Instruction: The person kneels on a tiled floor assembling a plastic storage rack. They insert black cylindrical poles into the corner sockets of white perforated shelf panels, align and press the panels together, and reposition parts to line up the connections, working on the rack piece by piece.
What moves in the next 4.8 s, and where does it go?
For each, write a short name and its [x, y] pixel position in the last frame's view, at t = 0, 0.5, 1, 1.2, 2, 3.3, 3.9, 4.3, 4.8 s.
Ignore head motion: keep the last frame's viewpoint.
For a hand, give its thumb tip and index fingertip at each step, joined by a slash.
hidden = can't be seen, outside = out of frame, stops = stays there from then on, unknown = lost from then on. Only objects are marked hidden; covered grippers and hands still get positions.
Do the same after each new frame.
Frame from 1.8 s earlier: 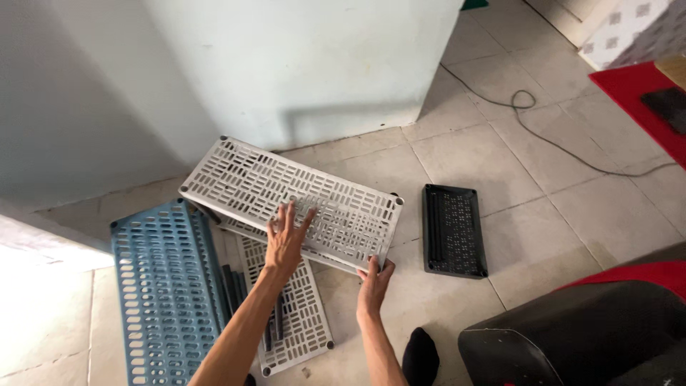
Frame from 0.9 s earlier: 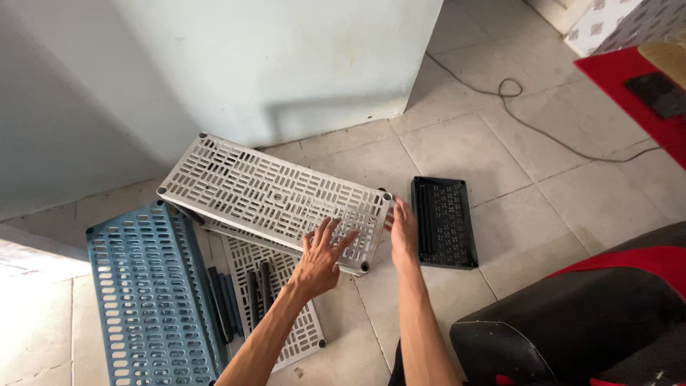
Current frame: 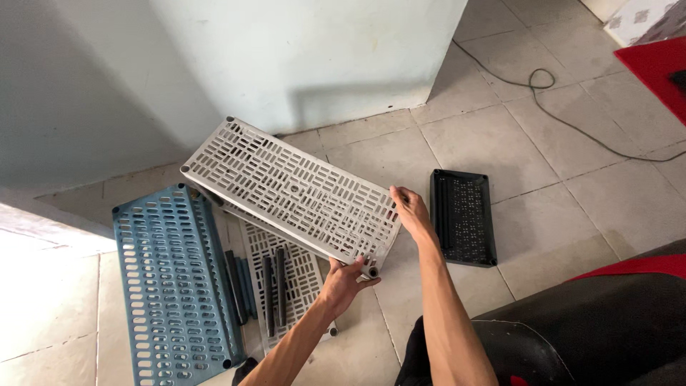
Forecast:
white two-tier plastic rack: [294, 195] [301, 191] [298, 192] [305, 185] [358, 170] [351, 169] stops
left hand: [362, 261]/[345, 241] [362, 267]/[341, 240] [355, 274]/[329, 244] [356, 273]/[335, 241] [338, 243]/[337, 229] [322, 235]/[314, 223] stops
right hand: [390, 190]/[392, 193] [404, 197]/[398, 206] [403, 204]/[398, 211] [411, 208]/[404, 212] [415, 231]/[407, 236] [403, 225]/[404, 235] [403, 220]/[403, 230] [401, 222]/[402, 228] [402, 223]/[398, 233]

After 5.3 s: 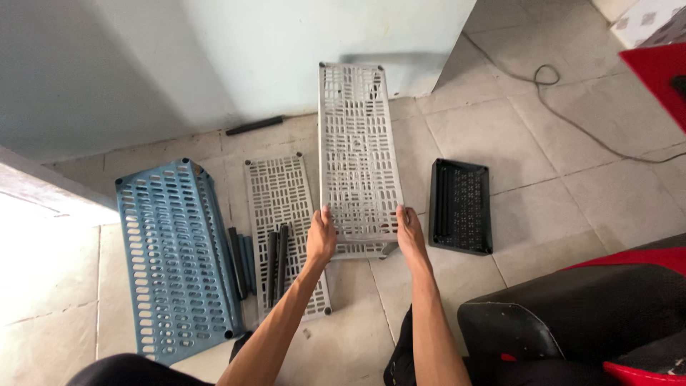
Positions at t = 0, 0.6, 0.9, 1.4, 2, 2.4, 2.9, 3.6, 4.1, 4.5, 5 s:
left hand: [324, 208]/[328, 218] [324, 207]/[319, 211] [335, 198]/[316, 182] [338, 199]/[323, 174] [343, 218]/[337, 193] [342, 218]/[335, 194] [342, 214]/[333, 188] [343, 217]/[333, 191] [275, 205]/[282, 197] [255, 239]/[258, 231] [235, 249]/[239, 242]
right hand: [401, 205]/[395, 213] [398, 206]/[398, 201] [393, 202]/[405, 188] [396, 201]/[406, 186] [360, 213]/[368, 190] [358, 215]/[367, 191] [359, 212]/[371, 188] [382, 208]/[400, 187] [332, 213]/[328, 211] [288, 258]/[282, 247] [279, 285]/[273, 263]

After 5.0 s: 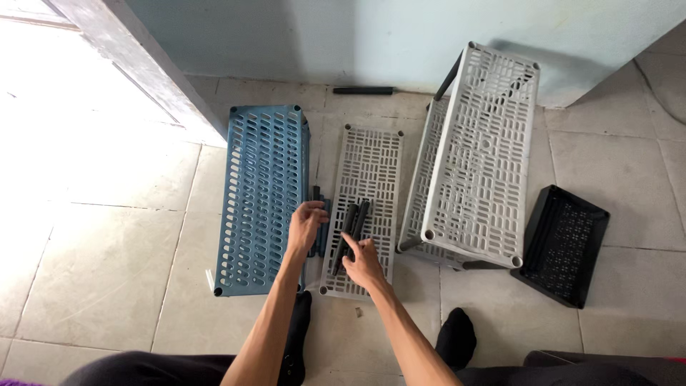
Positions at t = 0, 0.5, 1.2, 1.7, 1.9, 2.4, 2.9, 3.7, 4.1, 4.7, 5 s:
black cylindrical pole: [344, 238] [352, 233] [354, 217] [357, 213] [352, 205] [362, 205] [372, 206] [405, 214] [419, 215] [407, 215] [411, 220]
black cylindrical pole: [358, 229] [362, 228] [367, 212] [369, 204] [395, 194] [416, 183] [467, 185] [501, 205] [507, 207] [520, 207] [497, 214]
left hand: [317, 209]/[322, 203] [303, 203]/[311, 201] [302, 204]/[307, 196] [361, 210]/[358, 207] [357, 195]/[358, 195] [366, 196]/[372, 188] [377, 193]/[383, 187] [420, 213]/[420, 201] [433, 215]/[426, 208] [425, 215]/[420, 203] [431, 225]/[425, 210]
right hand: [345, 258]/[345, 234] [341, 262]/[345, 249] [356, 227]/[355, 223] [363, 230]/[362, 224] [387, 214]/[384, 220] [409, 208]/[403, 203] [448, 205]/[444, 219] [484, 218]/[481, 225] [488, 224]/[488, 220] [494, 221]/[485, 232] [492, 225]/[479, 236]

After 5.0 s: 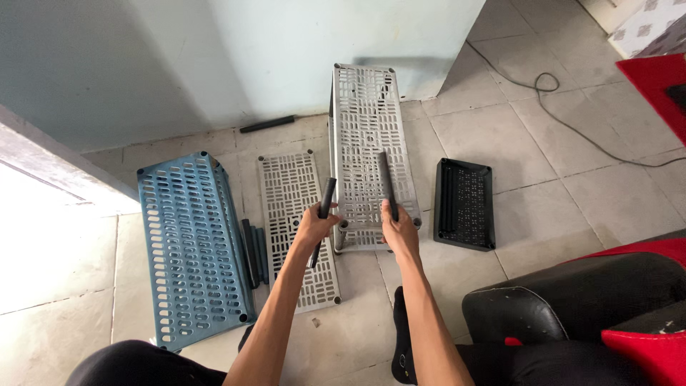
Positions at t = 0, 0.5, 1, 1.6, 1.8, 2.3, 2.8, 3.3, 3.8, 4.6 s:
white two-tier plastic rack: [371, 147] [375, 142] [386, 136] stops
white perforated shelf panel: [298, 227] [298, 227] [298, 227] [298, 227] [298, 227] [297, 227] [301, 220] [292, 211] [293, 219] [311, 238]
black cylindrical pole: [323, 219] [340, 211] [303, 219] [259, 245] [262, 250] [269, 252] [268, 254] [249, 239] [272, 230] [285, 237]
black cylindrical pole: [388, 191] [402, 187] [426, 174] [324, 201] [314, 214] [317, 229] [339, 210] [339, 198] [321, 191] [342, 199]
left hand: [341, 218]/[335, 207] [356, 217]/[345, 208] [312, 208]/[314, 207] [269, 235]/[269, 227] [269, 244]/[263, 236] [276, 248]/[269, 245] [275, 245]/[269, 240] [262, 227]/[264, 229] [288, 220]/[285, 216] [298, 224]/[301, 217]
right hand: [384, 200]/[382, 214] [392, 203]/[387, 207] [420, 191]/[429, 193] [322, 220]/[329, 230] [313, 232]/[316, 230] [317, 244]/[320, 238] [331, 225]/[341, 218] [329, 215]/[332, 212] [313, 216]/[316, 216] [334, 226]/[339, 217]

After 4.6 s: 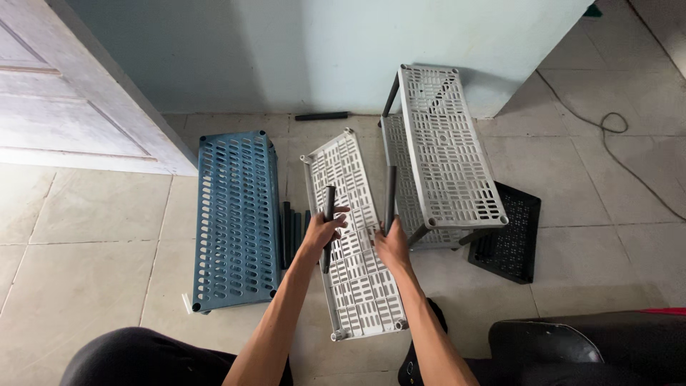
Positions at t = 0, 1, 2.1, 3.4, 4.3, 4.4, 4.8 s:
white perforated shelf panel: [352, 234] [359, 237] [353, 243] [364, 240] stops
black cylindrical pole: [328, 227] [304, 237] [320, 242] [317, 224] [330, 221] [332, 219] [334, 207]
black cylindrical pole: [390, 203] [392, 226] [379, 232] [383, 231] [393, 228] [394, 222] [382, 196]
left hand: [343, 218]/[347, 211] [315, 224]/[315, 222] [325, 243]/[321, 239] [329, 216]/[330, 218] [342, 215]/[342, 216] [343, 212]/[344, 213] [345, 203]/[341, 197]
right hand: [378, 227]/[384, 219] [386, 252]/[393, 241] [375, 249]/[380, 244] [388, 254]/[395, 235] [396, 247]/[402, 234] [392, 237]/[399, 235] [379, 214]/[375, 208]

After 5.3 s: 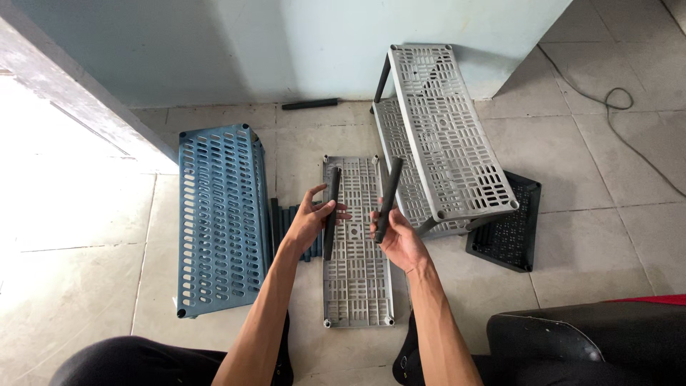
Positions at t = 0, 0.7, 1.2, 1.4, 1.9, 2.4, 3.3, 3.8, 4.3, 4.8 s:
black cylindrical pole: [331, 212] [326, 201] [322, 208] [323, 206] [329, 184] [327, 156] [330, 162] [330, 164] [336, 165] [335, 161]
black cylindrical pole: [388, 200] [381, 220] [376, 223] [375, 221] [367, 199] [387, 154] [385, 149] [383, 150] stops
left hand: [332, 202]/[326, 185] [329, 208]/[328, 197] [331, 213]/[331, 208] [333, 210]/[331, 206] [337, 188]/[334, 185] [335, 163]/[334, 156] [336, 165]/[336, 159] [336, 168]/[337, 161] [342, 170]/[343, 164] [340, 167]/[331, 166]
right hand: [392, 212]/[379, 199] [373, 220]/[373, 212] [371, 221]/[370, 222] [368, 223]/[368, 223] [356, 203]/[361, 201] [374, 161]/[379, 159] [377, 156]/[380, 150] [378, 158]/[381, 153] [376, 160]/[378, 155] [374, 164]/[379, 161]

